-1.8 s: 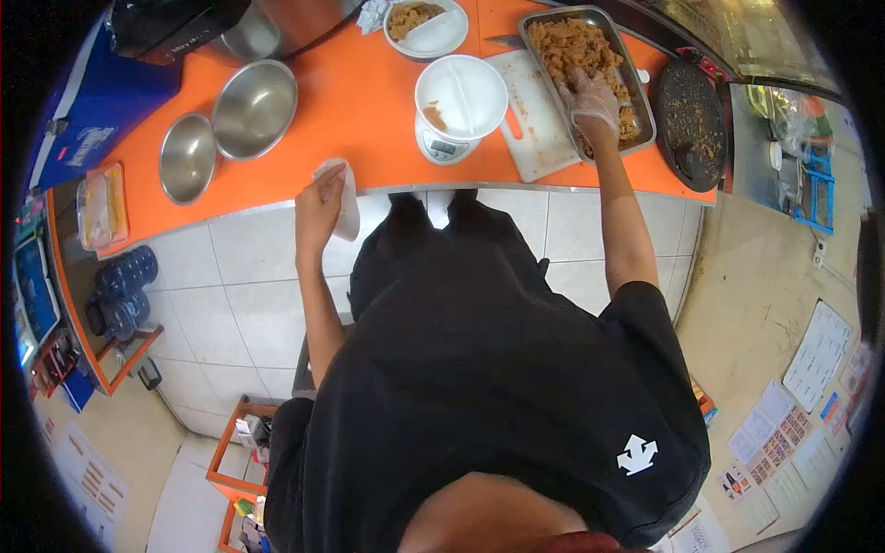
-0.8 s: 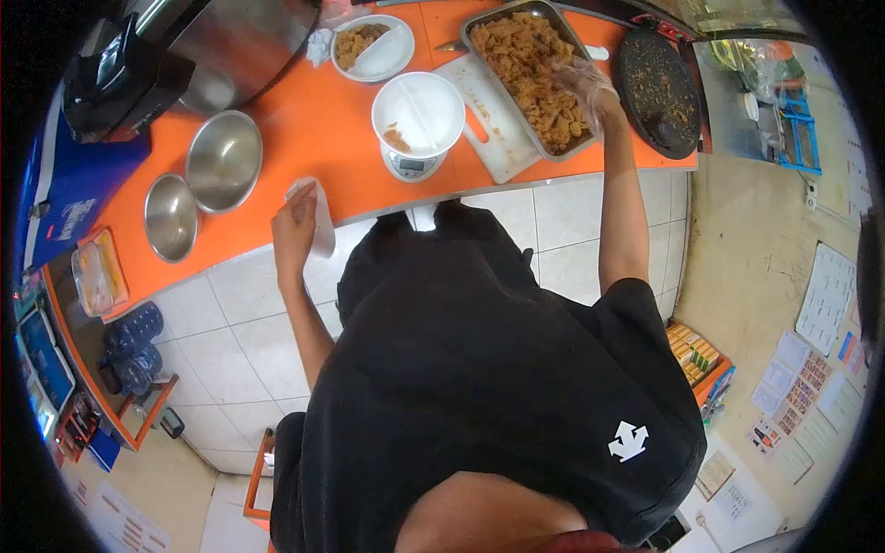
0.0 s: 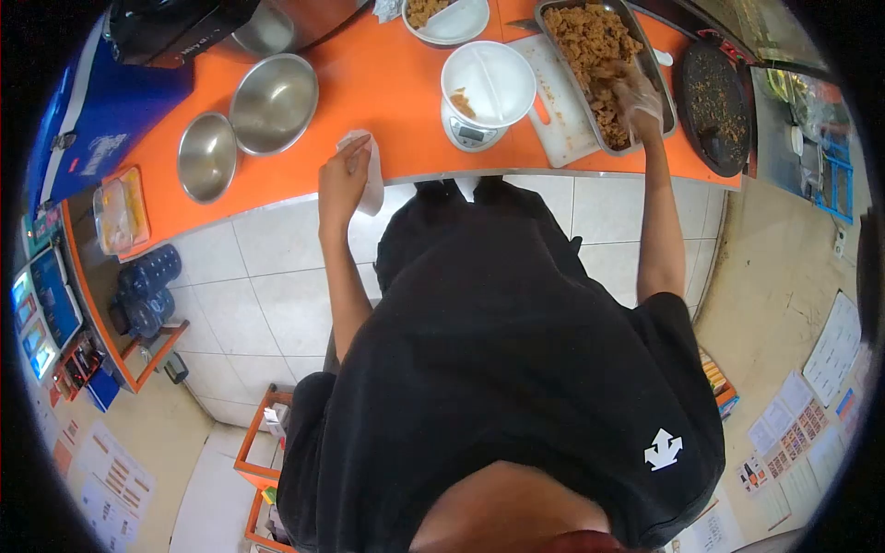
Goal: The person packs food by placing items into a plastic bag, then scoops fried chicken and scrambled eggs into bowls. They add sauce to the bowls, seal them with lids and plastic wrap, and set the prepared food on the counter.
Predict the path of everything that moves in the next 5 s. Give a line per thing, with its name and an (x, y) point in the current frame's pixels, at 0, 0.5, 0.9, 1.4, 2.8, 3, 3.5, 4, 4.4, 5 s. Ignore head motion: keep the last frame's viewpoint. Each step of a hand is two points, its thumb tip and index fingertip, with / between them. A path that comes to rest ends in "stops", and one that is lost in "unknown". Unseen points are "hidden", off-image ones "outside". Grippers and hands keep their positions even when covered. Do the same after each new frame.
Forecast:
long printed order receipt: (368, 171) (367, 164) (363, 166) (380, 154) (331, 185) (332, 184) (337, 180) (339, 191) stops
handful of fried chicken: (622, 83) (558, 70) (457, 78) (468, 78) (465, 85) stops
left hand: (367, 146)/(367, 136) (369, 135)/(370, 125) (362, 137)/(363, 127) (385, 121)/(385, 112) (316, 162)/(315, 152) (316, 162)/(316, 151) (323, 161)/(322, 151) stops
right hand: (614, 83)/(619, 68) (591, 55)/(571, 43) (458, 82)/(469, 68) (469, 83)/(469, 59) (645, 86)/(654, 77) (650, 100)/(659, 89) (489, 99)/(488, 78) (478, 103)/(477, 86) (480, 91)/(471, 72) (631, 99)/(641, 90)

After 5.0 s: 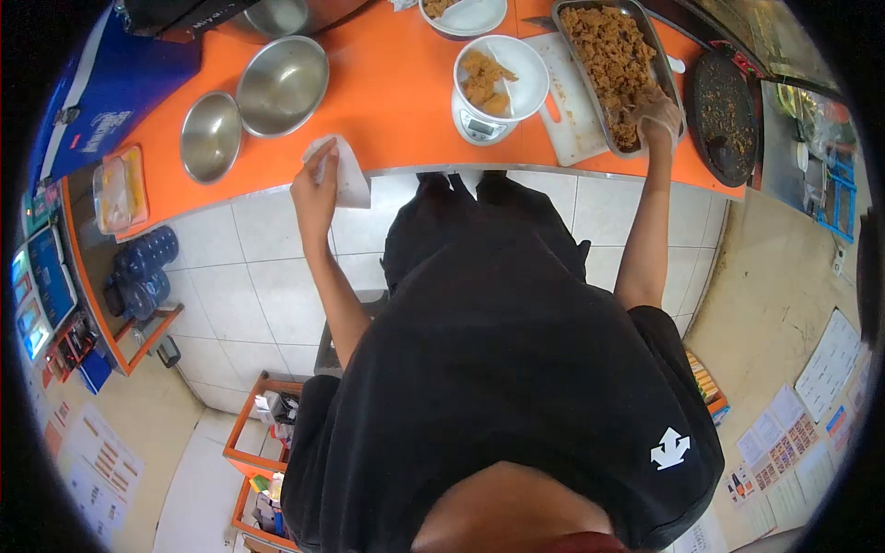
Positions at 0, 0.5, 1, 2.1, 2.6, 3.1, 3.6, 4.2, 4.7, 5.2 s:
long printed order receipt: (347, 173) (352, 166) (342, 174) (344, 164) (347, 164) (350, 162) (346, 167) (390, 145) (387, 154) (371, 205)
white divided bowl with large chicken pieces: (501, 77) (501, 77) (501, 77) (501, 77) (501, 77) (501, 77) (501, 77) (501, 77) (404, 82) (385, 82)
left hand: (334, 150)/(332, 140) (338, 142)/(338, 134) (327, 149)/(326, 139) (332, 137)/(331, 129) (336, 140)/(336, 132) (337, 140)/(337, 131) (336, 140)/(335, 131) (390, 124)/(386, 110) (361, 127)/(363, 113) (360, 166)/(365, 174)
right hand: (642, 103)/(652, 95) (498, 57)/(493, 40) (630, 104)/(636, 102) (484, 48)/(493, 25) (507, 56)/(509, 22) (484, 46)/(485, 34) (500, 97)/(498, 87) (566, 86)/(562, 71) (439, 64)/(433, 44) (649, 120)/(662, 123)

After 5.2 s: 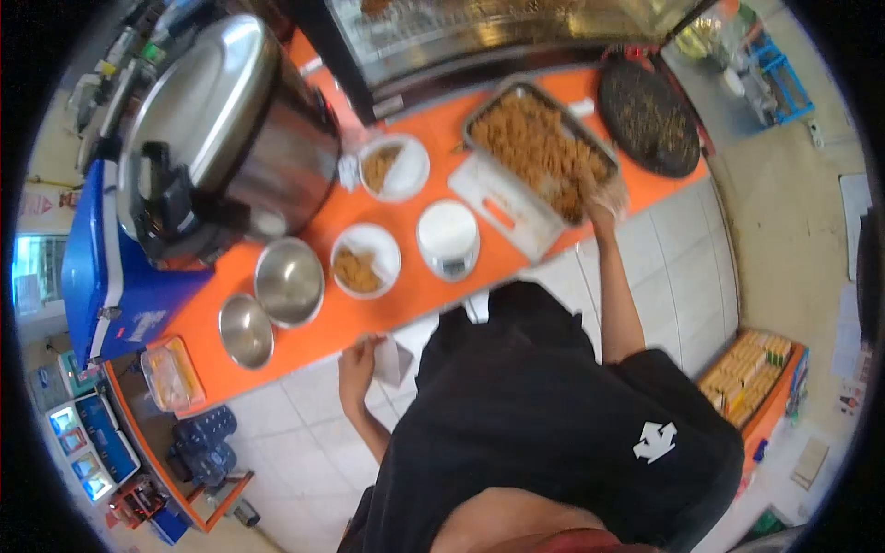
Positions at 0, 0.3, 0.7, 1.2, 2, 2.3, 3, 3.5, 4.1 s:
long printed order receipt: (391, 361) (422, 326) (410, 269) outside outside outside (418, 359) (394, 320) (420, 339)
white divided bowl with large chicken pieces: (365, 260) (365, 260) (365, 260) (365, 260) (365, 260) (365, 260) (365, 260) (361, 260) (408, 251)
white divided bowl with small chicken pieces: (393, 167) (393, 167) (393, 167) (393, 167) (393, 167) (393, 167) (393, 167) (393, 167) (487, 166)
metal tray of fried chicken: (539, 149) (558, 167) (557, 115) (585, 37) outside hidden hidden hidden hidden
left hand: (371, 334)/(378, 337) (413, 293)/(416, 298) (392, 226)/(391, 224) unknown
right hand: (584, 178)/(596, 171) (617, 186)/(615, 186) (653, 160)/(643, 151) (678, 111)/(676, 103) outside outside (449, 1)/outside (415, 137)/(422, 135) (521, 156)/(516, 155)

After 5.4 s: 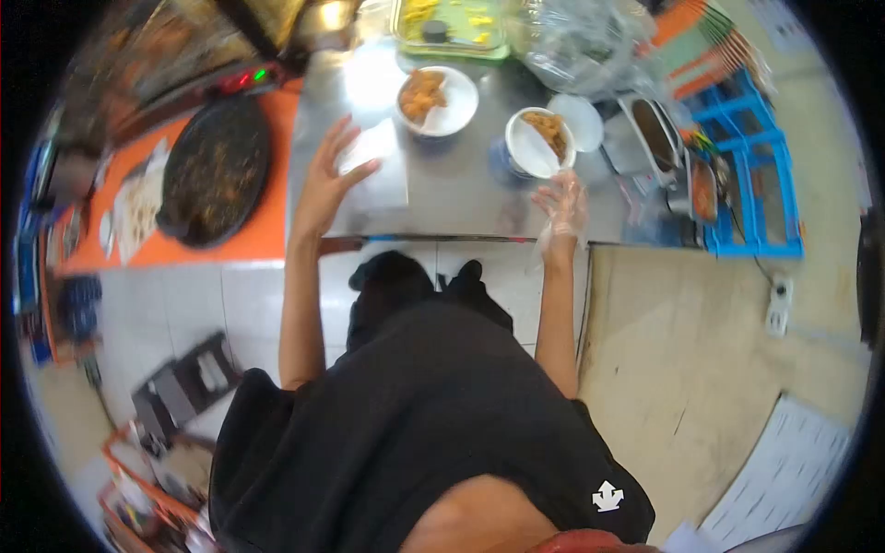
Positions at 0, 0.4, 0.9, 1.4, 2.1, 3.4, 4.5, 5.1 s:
long printed order receipt: (376, 163) (430, 167) (381, 136) (427, 64) (485, 59) (378, 86) (382, 75) (380, 89)
left hand: (385, 163)/(361, 120) (420, 123)/(405, 93) outside outside outside (397, 38)/(393, 35) (397, 38)/(392, 37) (401, 39)/(400, 32)
right hand: (563, 171)/(560, 166) (448, 240)/(428, 205) (410, 206)/(388, 158) (448, 122)/(429, 106) (535, 1)/outside (417, 16)/(402, 2) (413, 14)/(417, 11) (419, 16)/outside

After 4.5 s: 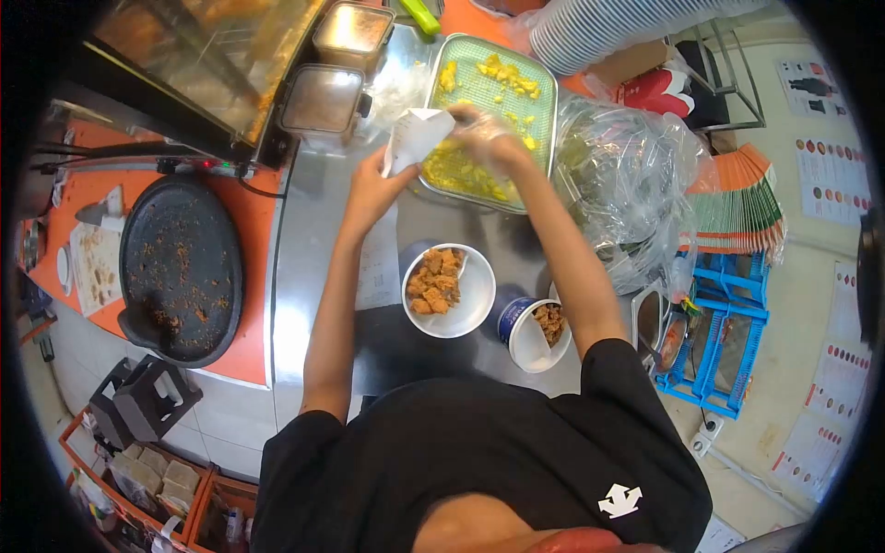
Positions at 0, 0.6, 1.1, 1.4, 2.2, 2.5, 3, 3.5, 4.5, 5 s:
long printed order receipt: (389, 214) (384, 238) (389, 235) (387, 236) (359, 439) (353, 436) (388, 211) (400, 224) (324, 284) (311, 312)
handful of scrambled egg: hidden hidden (447, 162) (487, 132) (525, 347) stops
left hand: (418, 165)/(411, 149) (424, 169)/(423, 146) (429, 172)/(424, 165) (426, 175)/(418, 172) (359, 429)/(328, 387) (327, 430)/(317, 382) (420, 183)/(407, 173) (429, 169)/(424, 157) (332, 237)/(320, 218) (307, 268)/(302, 246)
right hand: (447, 120)/(452, 110) (451, 112)/(439, 80) (444, 171)/(442, 147) (482, 134)/(482, 120) (549, 364)/(551, 348) (566, 370)/(567, 352) (535, 156)/(522, 123) (482, 132)/(478, 114) (546, 361)/(545, 340) (579, 355)/(596, 325)

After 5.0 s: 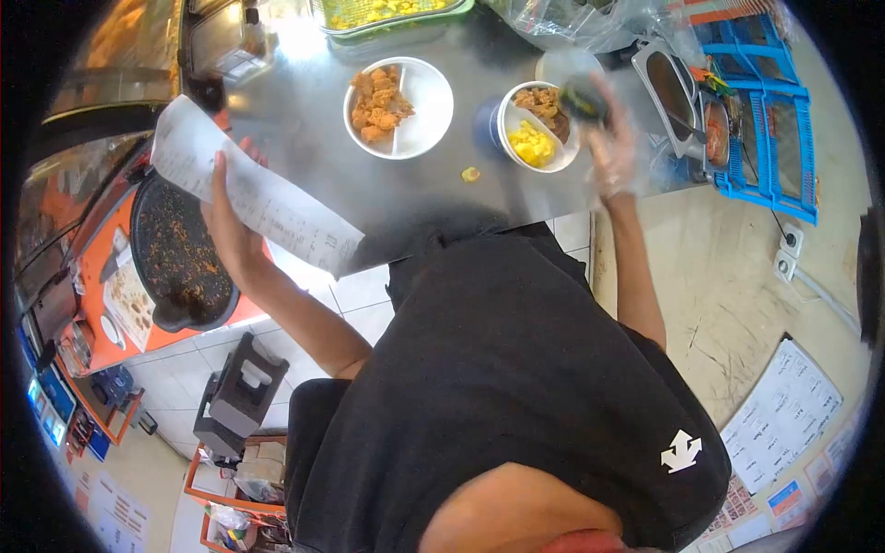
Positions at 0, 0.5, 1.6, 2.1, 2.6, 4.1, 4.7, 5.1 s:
long printed order receipt: (256, 191) hidden outside (284, 8) (674, 206) (636, 373) (589, 367) (595, 371)

